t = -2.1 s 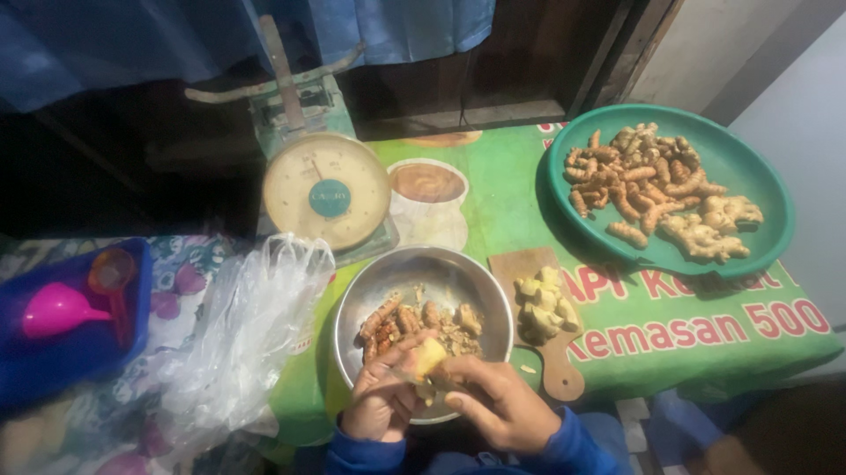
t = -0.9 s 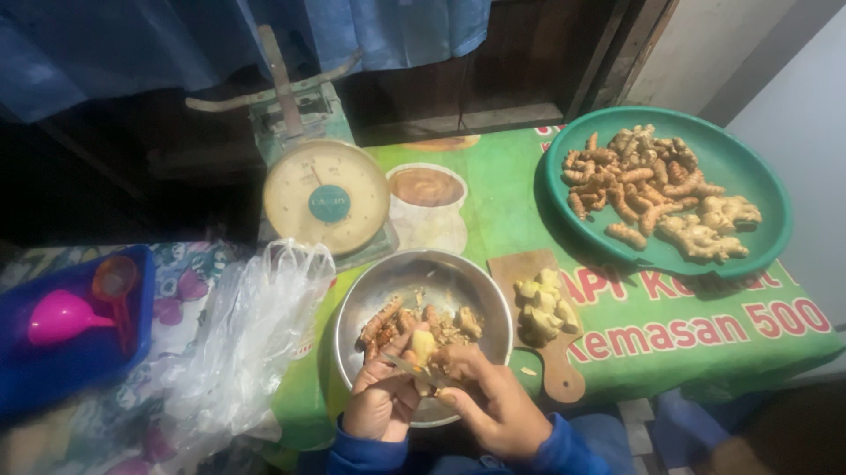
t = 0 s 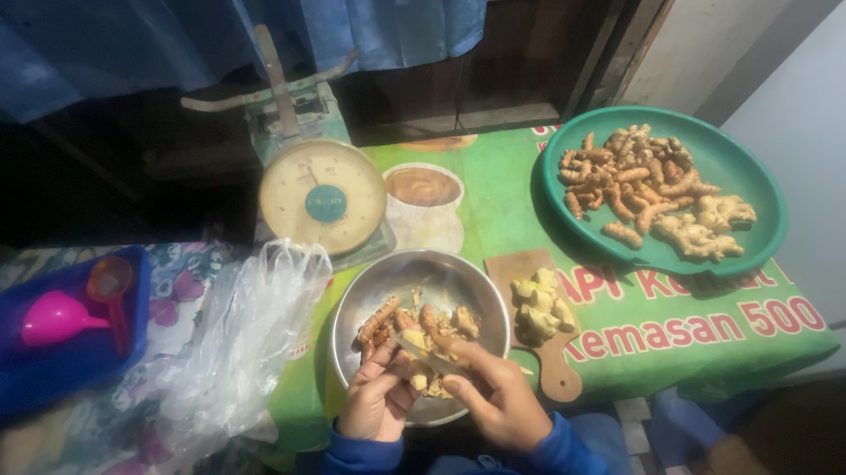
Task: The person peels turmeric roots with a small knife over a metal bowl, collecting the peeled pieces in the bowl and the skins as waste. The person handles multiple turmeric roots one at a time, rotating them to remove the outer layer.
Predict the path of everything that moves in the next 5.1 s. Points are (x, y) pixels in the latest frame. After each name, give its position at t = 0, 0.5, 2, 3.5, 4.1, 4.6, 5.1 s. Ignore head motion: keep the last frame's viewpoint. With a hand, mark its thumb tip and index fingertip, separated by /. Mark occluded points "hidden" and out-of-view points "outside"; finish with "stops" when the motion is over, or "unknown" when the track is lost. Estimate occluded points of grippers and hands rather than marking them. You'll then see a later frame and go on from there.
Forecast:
small knife: (434, 362) (413, 385) hidden (431, 381) (429, 371) (451, 362) (435, 365)
peeled yellow root piece: (415, 356) (408, 353) (411, 363) (413, 361) (423, 366) (420, 364) (429, 385)
left hand: (401, 363)/(410, 326) (399, 361)/(400, 320) (400, 373)/(407, 331) (402, 368)/(399, 327) (417, 376)/(415, 334) (409, 376)/(416, 331) (424, 382)/(429, 345)
right hand: (452, 383)/(446, 348) (451, 412)/(438, 367) (467, 411)/(447, 379) (452, 404)/(446, 358) (448, 394)/(447, 362) (472, 390)/(462, 350) (455, 388)/(451, 356)

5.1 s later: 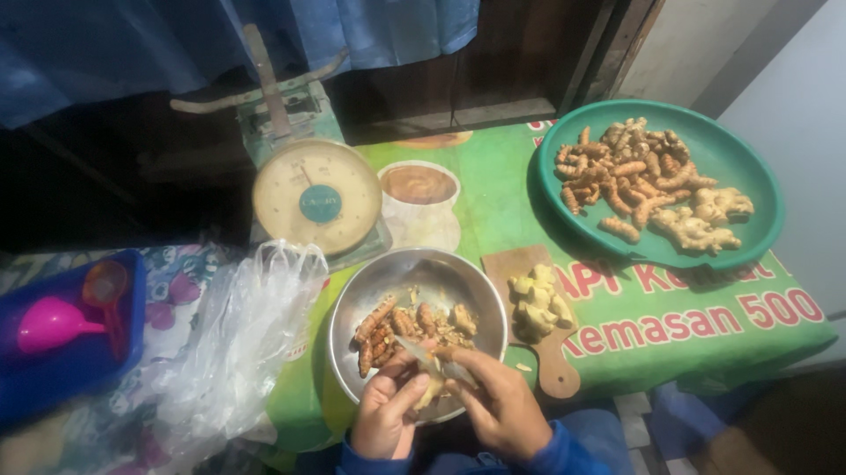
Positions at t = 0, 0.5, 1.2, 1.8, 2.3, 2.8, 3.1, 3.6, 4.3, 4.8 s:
small knife: (434, 363) (433, 368) (462, 363) (430, 358) (443, 353) (475, 310) (493, 286) (520, 249) (457, 309) (457, 338)
peeled yellow root piece: (428, 383) (422, 376) (419, 365) (422, 365) (406, 360) (461, 344) (518, 285) (517, 264) stops
small knobby root piece: (463, 318) (463, 318) (463, 318) (463, 318) (463, 318) (463, 318) (463, 318) (463, 318) (446, 323) (434, 327)
left hand: (423, 380)/(428, 343) (405, 375)/(425, 346) (401, 362)/(417, 336) (406, 367)/(416, 339) (391, 365)/(397, 339) (435, 371)/(440, 356) (429, 357)/(432, 342) (406, 355)/(405, 341) (445, 325)/(452, 312) (427, 338)/(423, 307)
right hand: (455, 385)/(450, 354) (462, 394)/(443, 357) (467, 357)/(457, 348) (450, 385)/(442, 350) (439, 375)/(442, 364) (463, 359)/(468, 329) (531, 281)/(539, 266) (523, 261)/(528, 252) (471, 351)/(467, 331) (471, 367)/(463, 332)

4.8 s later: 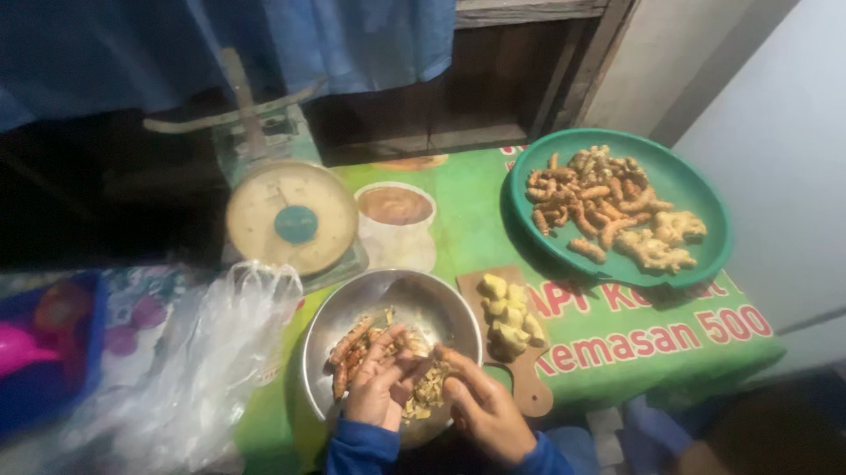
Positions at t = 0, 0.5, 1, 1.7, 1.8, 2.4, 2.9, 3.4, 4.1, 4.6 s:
small knife: (434, 358) (419, 378) (416, 383) (416, 376) (418, 380) (434, 364) (415, 387) (423, 379) (416, 384) (422, 381)
small knobby root piece: (411, 347) (410, 360) (404, 363) (405, 363) (405, 362) (415, 366) stops
left hand: (404, 359)/(400, 327) (406, 394)/(399, 335) (403, 396)/(396, 341) (407, 392)/(394, 352) (406, 396)/(396, 348) (413, 385)/(407, 346) (403, 412)/(407, 354) (424, 397)/(420, 357) (407, 400)/(406, 349) (416, 394)/(414, 351)
right hand: (448, 387)/(440, 352) (441, 411)/(438, 376) (438, 416)/(429, 381) (433, 409)/(423, 373) (436, 412)/(424, 372) (454, 395)/(436, 366) (442, 421)/(430, 380) (443, 406)/(434, 371) (436, 415)/(431, 378) (439, 410)/(431, 371)

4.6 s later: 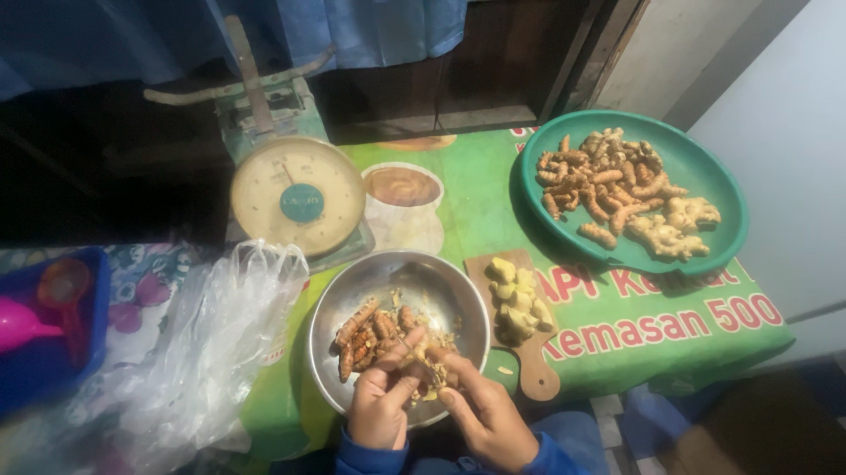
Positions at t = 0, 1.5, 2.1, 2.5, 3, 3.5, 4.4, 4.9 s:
left hand: (420, 377)/(419, 334) (418, 376)/(415, 339) (421, 364)/(415, 334) (414, 367)/(403, 330) (423, 370)/(417, 345) (421, 369)/(410, 347) (413, 369)/(401, 345) (420, 370)/(405, 351)
right hand: (444, 393)/(435, 354) (439, 392)/(432, 358) (446, 364)/(442, 335) (447, 391)/(442, 346) (440, 388)/(434, 351) (436, 387)/(428, 352) (445, 387)/(440, 345) (441, 385)/(440, 349)

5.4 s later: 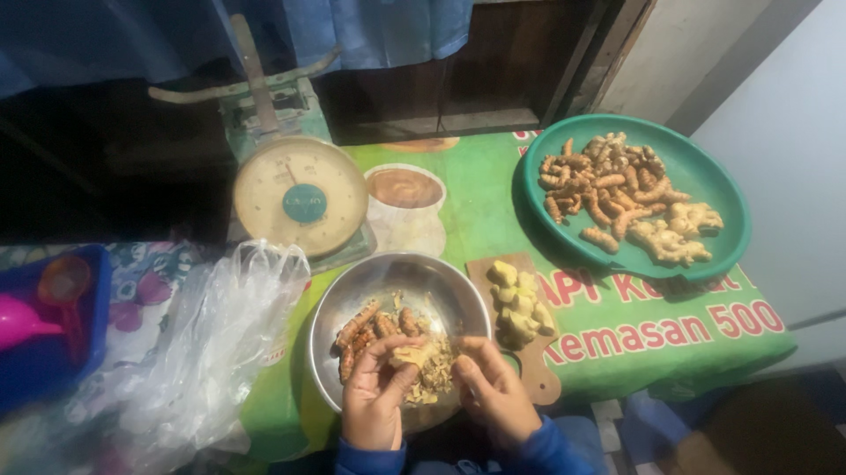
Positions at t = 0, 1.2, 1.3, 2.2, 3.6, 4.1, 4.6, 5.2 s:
small knife: hidden (415, 368) (418, 369) (421, 370) (417, 379) (426, 366) (436, 360) (427, 361)
left hand: (413, 369)/(405, 341) (411, 372)/(410, 342) (414, 375)/(410, 343) (414, 388)/(414, 347) (401, 379)/(405, 348) (414, 372)/(416, 351) (414, 366)/(419, 337) (419, 378)/(426, 358)
right hand: (463, 361)/(452, 344) (436, 396)/(432, 361) (436, 393)/(431, 357) (445, 401)/(437, 359) (441, 405)/(434, 366) (443, 389)/(436, 359) (452, 381)/(443, 342) (443, 381)/(436, 349)

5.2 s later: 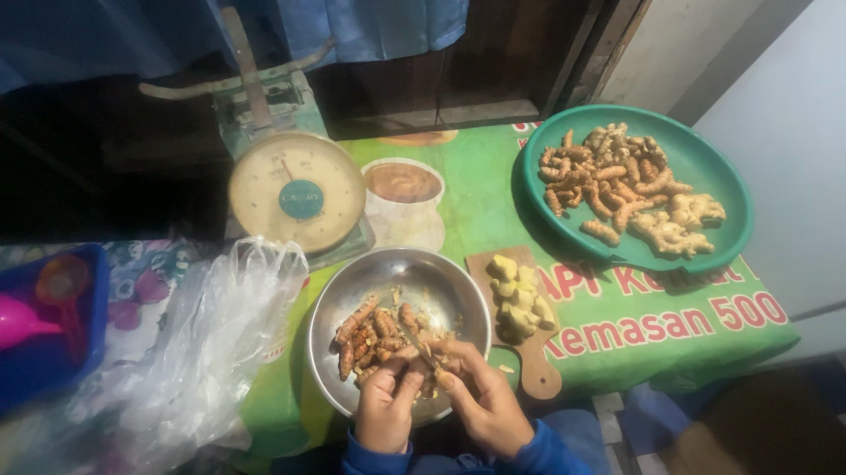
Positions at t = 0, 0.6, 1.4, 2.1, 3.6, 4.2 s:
small knife: (427, 356) (419, 372) (415, 378) (445, 356) (407, 378) (411, 376)
left hand: (420, 373)/(427, 353) (407, 376)/(411, 349) (412, 394)/(417, 364) (405, 374)/(404, 352) (396, 375)/(391, 334) (405, 387)/(402, 347)
right hand: (443, 376)/(436, 344) (443, 401)/(433, 363) (439, 404)/(434, 363) (457, 371)/(447, 347) (429, 410)/(428, 367) (431, 404)/(429, 368)

